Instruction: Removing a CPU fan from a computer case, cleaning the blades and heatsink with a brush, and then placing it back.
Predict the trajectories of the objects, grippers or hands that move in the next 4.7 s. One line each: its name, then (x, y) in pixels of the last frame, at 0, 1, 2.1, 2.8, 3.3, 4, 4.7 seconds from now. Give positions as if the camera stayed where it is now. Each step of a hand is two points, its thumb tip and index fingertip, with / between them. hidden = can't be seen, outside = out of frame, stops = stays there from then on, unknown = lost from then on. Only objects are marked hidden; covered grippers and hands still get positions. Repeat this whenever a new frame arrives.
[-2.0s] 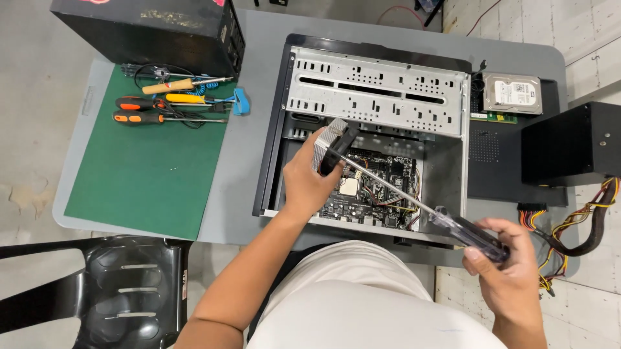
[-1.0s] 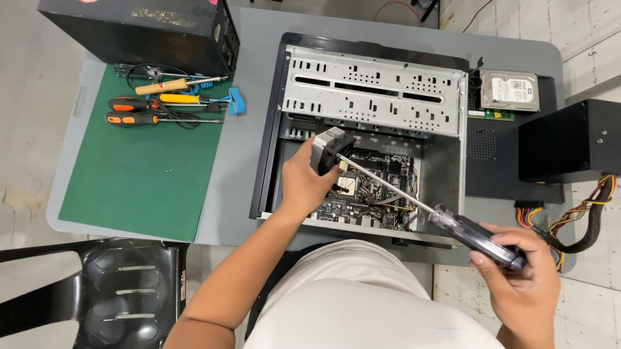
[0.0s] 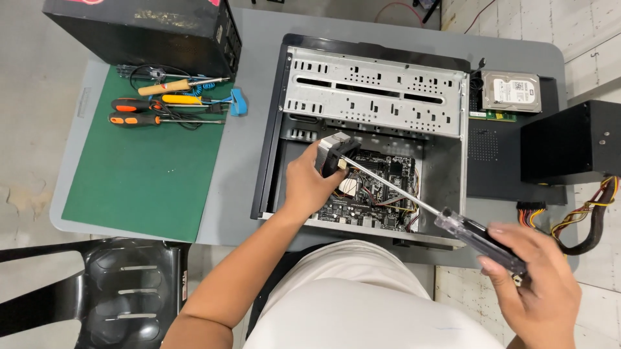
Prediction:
black CPU fan with heatsink: (336, 153) (332, 147) (335, 139) (331, 108) (327, 114) stops
long screwdriver with clear and black handle: (442, 217) (509, 172) (537, 203) (434, 220) (426, 232) (428, 231) (469, 231)
left hand: (344, 171)/(331, 146) (312, 131)/(345, 129) (315, 128)/(354, 137) (303, 111)/(363, 109) (302, 115)/(353, 117) (300, 117)/(335, 119) (308, 118)/(330, 120)
right hand: (486, 257)/(498, 233) (519, 193)/(526, 192) (549, 235)/(547, 230) (475, 257)/(468, 231) (473, 267)/(468, 243) (475, 266)/(471, 243) (515, 272)/(527, 249)

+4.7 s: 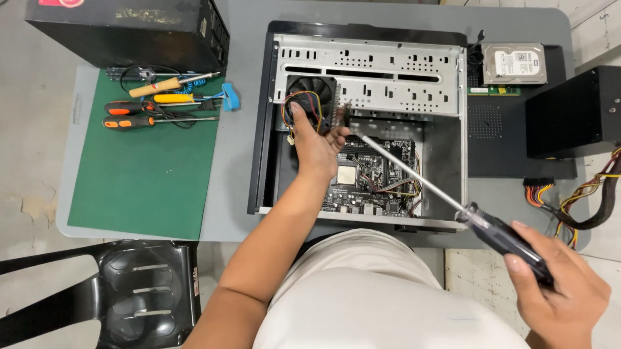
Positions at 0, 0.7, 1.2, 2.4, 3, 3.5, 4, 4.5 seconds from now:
black CPU fan with heatsink: (312, 103) (292, 107) (290, 108) (293, 110) (296, 106) (296, 104) (287, 106) (284, 107)
long screwdriver with clear and black handle: (464, 211) (384, 201) (384, 194) (412, 212) (417, 216) (420, 215) (418, 211) (436, 226)
left hand: (293, 107)/(318, 107) (267, 105)/(310, 101) (267, 110)/(314, 110) (271, 108)/(312, 112) (278, 109)/(292, 125) (287, 112)/(283, 107) (273, 116)/(282, 111) (265, 113)/(291, 119)
right hand: (512, 251)/(523, 226) (415, 216)/(409, 198) (414, 207)/(410, 192) (465, 243)/(470, 224) (467, 248)/(474, 229) (483, 231)/(473, 223) (479, 230)/(472, 219) (517, 249)/(511, 228)

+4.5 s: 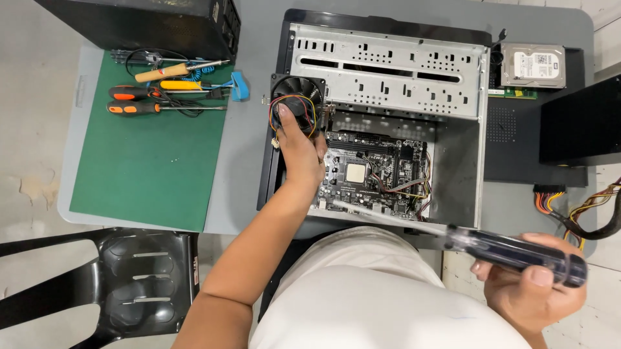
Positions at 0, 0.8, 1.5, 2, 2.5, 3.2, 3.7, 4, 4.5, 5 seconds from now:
black CPU fan with heatsink: (298, 104) (300, 104) (300, 102) (290, 95) (293, 94) (301, 96) (305, 98) (312, 97) (311, 96) (323, 96)
long screwdriver with clear and black handle: (450, 236) (440, 219) (437, 220) (428, 224) (426, 220) (439, 215) (436, 224) (449, 227) (450, 227) (490, 223)
left hand: (277, 110)/(304, 117) (281, 106)/(323, 104) (280, 105)/(314, 101) (273, 99)/(318, 95) (276, 99)/(318, 95) (282, 100)/(304, 103) (287, 102)/(332, 100) (296, 101)/(338, 95) (293, 101)/(334, 93) (306, 102)/(321, 109)
right hand: (536, 266)/(528, 242) (512, 264)/(519, 231) (506, 275)/(524, 240) (490, 266)/(467, 252) (485, 261)/(470, 250) (500, 271)/(517, 239) (493, 279)/(513, 255) (504, 289)/(532, 266) (507, 288)/(535, 261) (570, 294)/(590, 261)

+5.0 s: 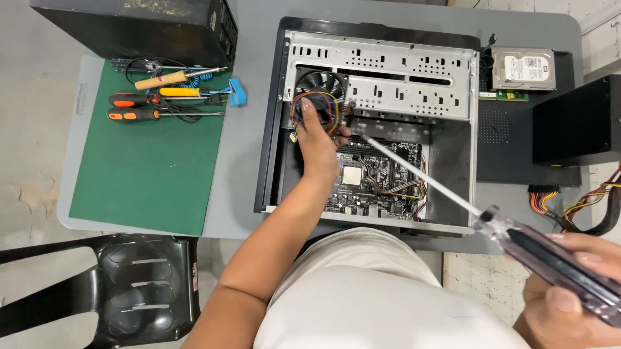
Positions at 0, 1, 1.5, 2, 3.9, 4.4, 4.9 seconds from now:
black CPU fan with heatsink: (320, 98) (347, 106) (350, 110) (355, 113) (364, 130) stops
long screwdriver with clear and black handle: (485, 218) hidden hidden (502, 190) stops
left hand: (304, 104)/(318, 111) (333, 117)/(333, 111) (337, 115)/(349, 120) (347, 121)/(339, 110) (362, 125)/(349, 120) stops

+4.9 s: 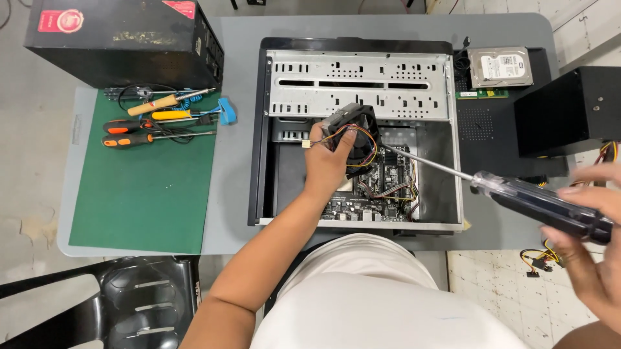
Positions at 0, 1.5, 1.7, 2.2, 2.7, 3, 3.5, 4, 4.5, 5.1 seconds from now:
black CPU fan with heatsink: (351, 137) (357, 139) (356, 139) (361, 142) (359, 121) (384, 126) (456, 128) (477, 107) (497, 97) (499, 100)
long screwdriver with clear and black handle: (479, 181) (484, 191) (480, 190) (478, 194) (602, 173) (553, 152) (557, 140) outside outside outside
left hand: (351, 133)/(335, 126) (356, 135)/(343, 129) (356, 134)/(343, 128) (363, 139)/(349, 138) (369, 155)/(357, 126) (401, 172)/(395, 122) (451, 134)/(468, 118) (452, 111)/(494, 97) (466, 100)/(499, 111) (466, 102)/(505, 112)
right hand: (552, 225)/(569, 189) (522, 252)/(565, 175) (532, 243)/(554, 199) (533, 230)/(553, 202) outside (585, 159)/(604, 160) (582, 147)/(599, 143) outside outside outside

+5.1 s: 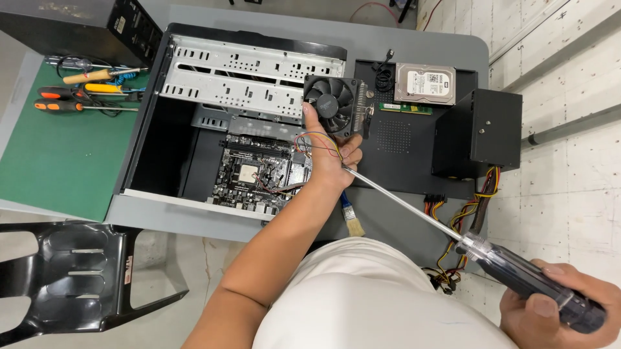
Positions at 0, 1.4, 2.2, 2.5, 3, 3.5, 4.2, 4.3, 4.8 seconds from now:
black CPU fan with heatsink: (335, 105) (335, 109) (336, 108) (336, 110) (338, 110) (337, 110) (343, 112) (344, 112) (348, 117)
long screwdriver with clear and black handle: (467, 243) (469, 213) (465, 210) (464, 210) (465, 216) (466, 219) (465, 217) (467, 217) (481, 227)
left hand: (302, 102)/(342, 117) (321, 116)/(329, 119) (324, 117)/(339, 128) (324, 118)/(340, 120) (325, 119)/(342, 132) (325, 119)/(339, 131) (333, 122)/(332, 133) (334, 122)/(339, 142) (338, 123)/(345, 128)
right hand: (531, 286)/(560, 268) (533, 276)/(563, 249) (528, 267)/(559, 244) (522, 260)/(557, 274) (527, 272)/(561, 251) (528, 271)/(562, 255) (515, 273)/(555, 254) (515, 269)/(556, 253) (564, 265)/(561, 293)

